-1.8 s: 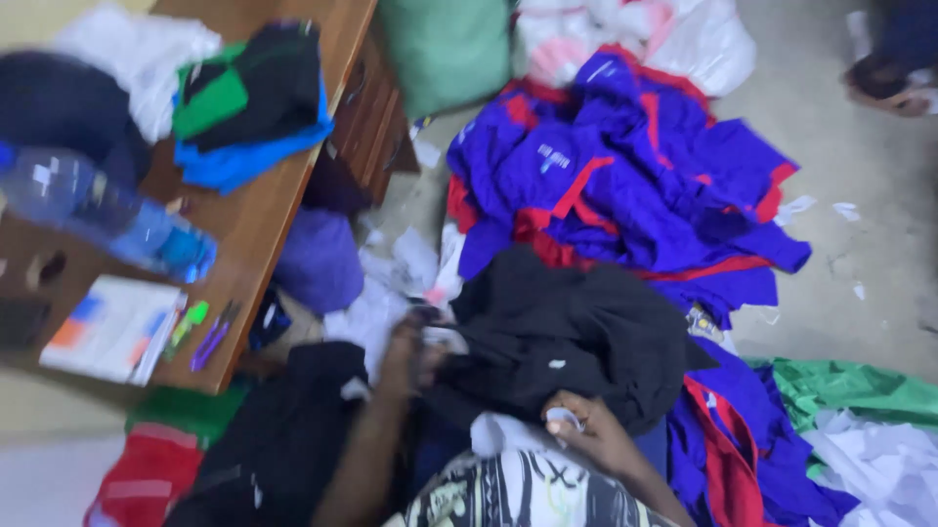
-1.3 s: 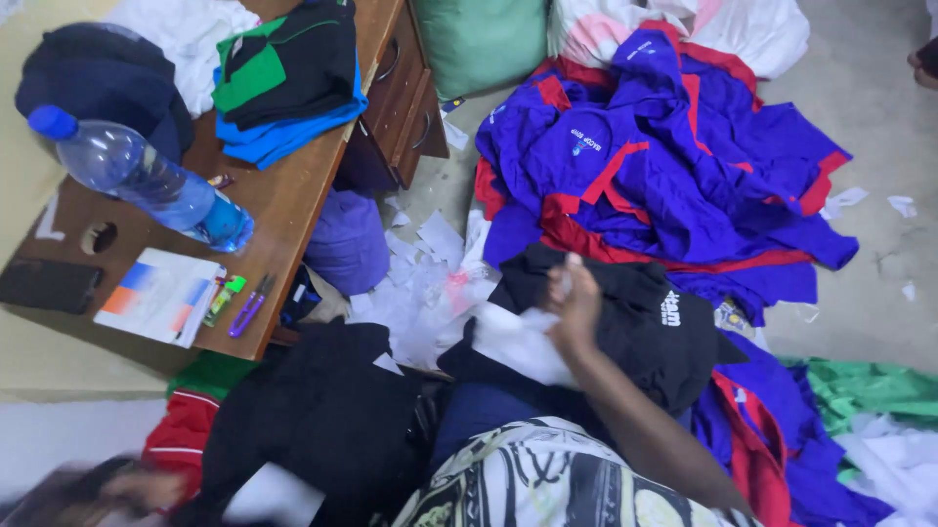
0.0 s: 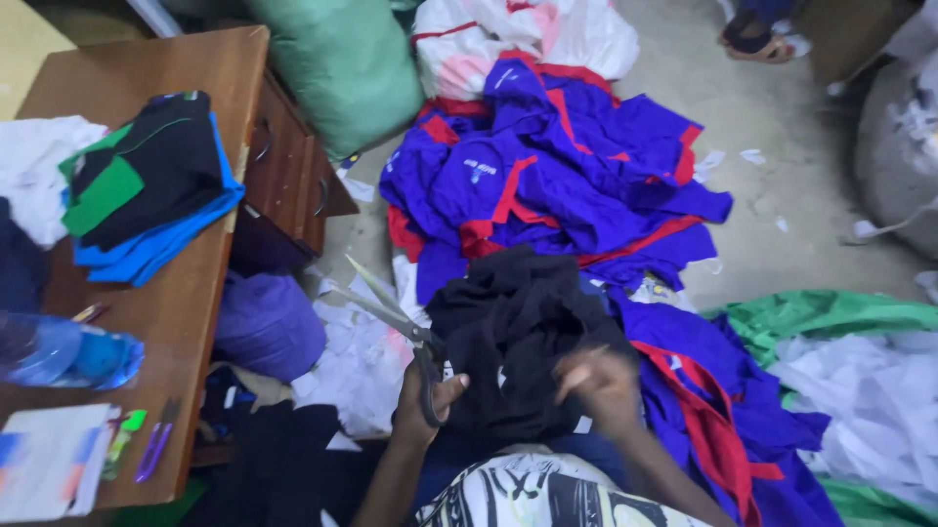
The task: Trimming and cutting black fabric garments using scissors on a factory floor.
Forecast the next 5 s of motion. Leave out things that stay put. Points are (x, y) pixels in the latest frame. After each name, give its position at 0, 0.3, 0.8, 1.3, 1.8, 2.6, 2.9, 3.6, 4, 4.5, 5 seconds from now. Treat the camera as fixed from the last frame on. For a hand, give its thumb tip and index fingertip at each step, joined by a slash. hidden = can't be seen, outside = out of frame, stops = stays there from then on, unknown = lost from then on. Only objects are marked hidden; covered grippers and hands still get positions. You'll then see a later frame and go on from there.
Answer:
large black-handled scissors: (416, 334) (430, 341) (469, 362) (389, 345) (404, 354) (426, 318) (339, 306) (441, 307) (452, 317) (415, 319) (423, 291)
black shirt: (520, 344) (514, 367) (518, 354) (538, 350) (535, 341) (526, 351) (491, 357) (499, 351) (503, 338) (511, 329) (508, 318)
white backing sheet: hidden hidden hidden hidden hidden (519, 376) (515, 329) (520, 342) (519, 346) (504, 355) (508, 359)
left hand: (462, 381)/(457, 358) (455, 379)/(431, 369) (470, 411)/(464, 410) (436, 377)/(439, 355) (451, 419)/(465, 385) (460, 382)/(479, 346) (397, 330)/(379, 321) (483, 345)/(470, 332) (484, 360)/(468, 342) (461, 349)/(442, 340) (465, 341)/(452, 324)
right hand: (552, 392)/(549, 388) (516, 439)/(510, 427) (492, 438)/(487, 436) (469, 408)/(469, 395) (549, 361)/(542, 333) (508, 366)/(498, 352) (545, 323)/(542, 327) (534, 294)/(515, 299) (546, 313)/(532, 313) (535, 339)/(533, 316) (543, 342)/(556, 324)

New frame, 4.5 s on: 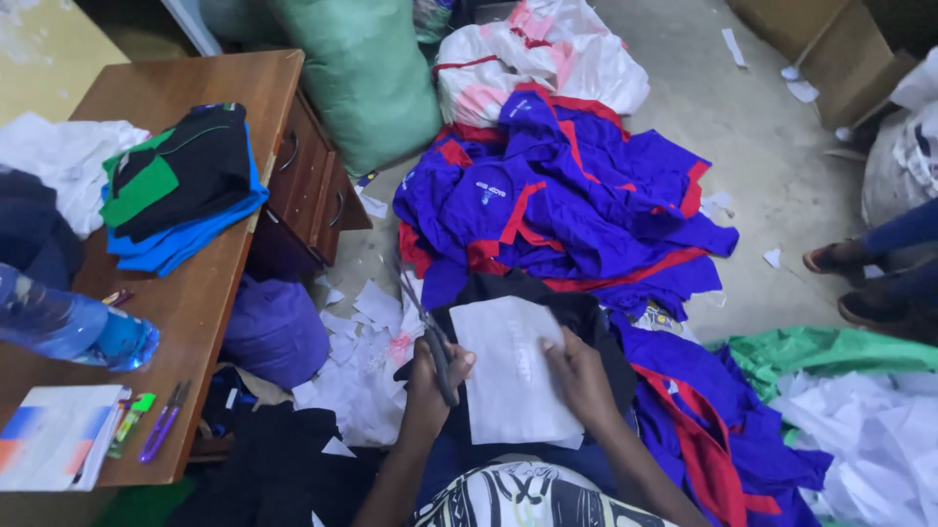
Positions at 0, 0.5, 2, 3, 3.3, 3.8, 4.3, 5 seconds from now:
large black-handled scissors: (429, 329) (439, 305) (479, 432) (467, 422) (469, 406) (485, 420) (479, 415) (477, 427)
black shirt: (520, 344) (518, 334) (491, 355) (490, 346) (515, 350) (488, 345) (494, 345) (482, 346)
white backing sheet: (513, 370) (516, 375) (560, 355) (525, 392) (542, 409) (559, 388) (555, 413) (570, 369)
left hand: (471, 362)/(454, 352) (475, 355)/(464, 339) (462, 488)/(448, 481) (458, 439)/(447, 426) (417, 411)/(419, 395) (439, 469)/(438, 451) (435, 455)/(435, 427) (426, 478)/(426, 466)
right hand: (544, 358)/(543, 335) (551, 359)/(564, 342) (567, 356)/(557, 342) (542, 395)/(533, 387) (564, 378)/(559, 369) (561, 388)/(557, 377) (561, 400)/(550, 397) (563, 386)/(559, 383)

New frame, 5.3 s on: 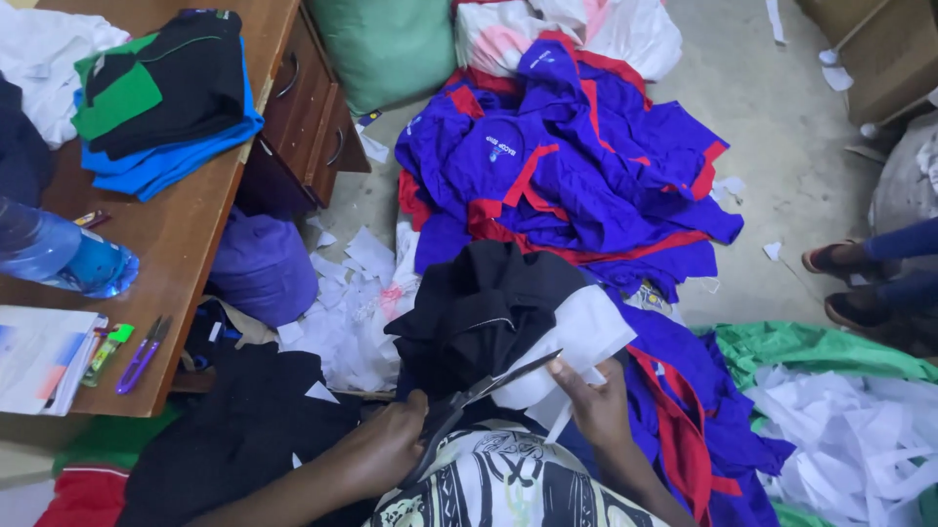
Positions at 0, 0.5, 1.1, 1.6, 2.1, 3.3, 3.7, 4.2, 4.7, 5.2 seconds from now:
large black-handled scissors: (469, 395) (456, 383) (450, 381) (462, 312) hidden (547, 313) (512, 343) (486, 299) (502, 279) (516, 306)
black shirt: (484, 310) (483, 315) (459, 322) (459, 319) (241, 490) (340, 402) stops
black shirt: hidden hidden hidden hidden (546, 335) (537, 350) (537, 357) (526, 351) (541, 350) (568, 294)
white backing sheet: (569, 344) (515, 392) (474, 368) (506, 379) (465, 344) hidden hidden hidden hidden hidden
left hand: (420, 444)/(418, 432) (408, 416)/(411, 393) (412, 423)/(410, 424) (448, 343)/(439, 332) outside (549, 351)/(526, 341) (520, 379)/(508, 376) (500, 349)/(490, 347) (500, 357)/(509, 340) (542, 374)/(536, 342)
right hand: (555, 373)/(552, 362) (547, 395)/(539, 363) (472, 395)/(478, 357) (533, 363)/(531, 356) (511, 294)/(517, 273) (521, 389)/(530, 396) (570, 338)/(576, 340) (497, 410)/(494, 413) (595, 338)/(554, 343) (642, 302)/(648, 299)

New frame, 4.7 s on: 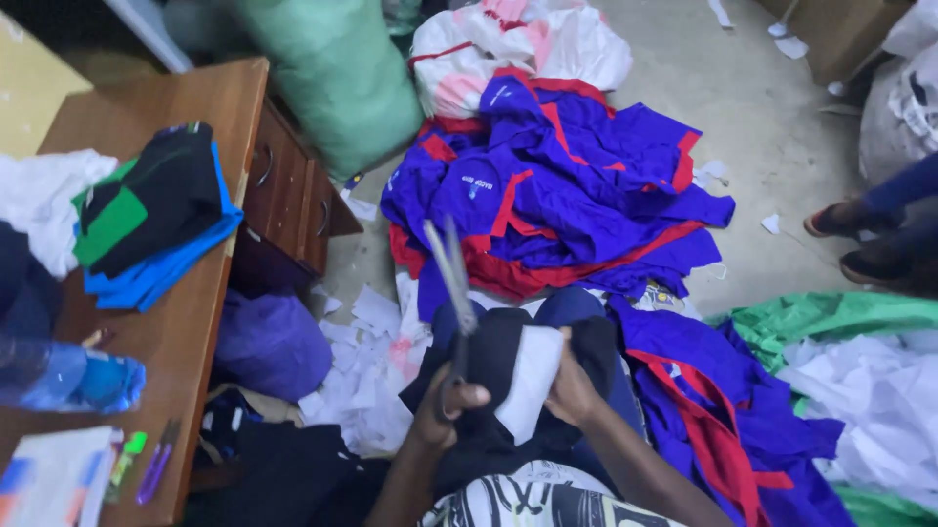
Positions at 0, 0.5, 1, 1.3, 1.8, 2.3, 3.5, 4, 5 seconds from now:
large black-handled scissors: (465, 319) (473, 344) (469, 329) (410, 329) (478, 362) (446, 330) (499, 321) (490, 428) (486, 418)
black shirt: (513, 381) (518, 322) (518, 327) (507, 328) (525, 341) (506, 336) (509, 346) (525, 330) (493, 342)
left hand: (477, 396)/(485, 376) (509, 406)/(500, 375) (504, 381)/(492, 358) (477, 357)/(469, 358) (510, 377)/(481, 341) (466, 347)/(472, 349) (523, 380)/(513, 359) (468, 477)/(462, 469) (461, 470)/(456, 459)
right hand: (565, 357)/(530, 370) (594, 313)/(599, 309) (547, 331)/(545, 323) (540, 391)/(542, 395) (534, 422)/(535, 423) (578, 352)/(568, 338) (510, 427)/(512, 370) (577, 340)/(571, 322) (525, 384)/(526, 364)

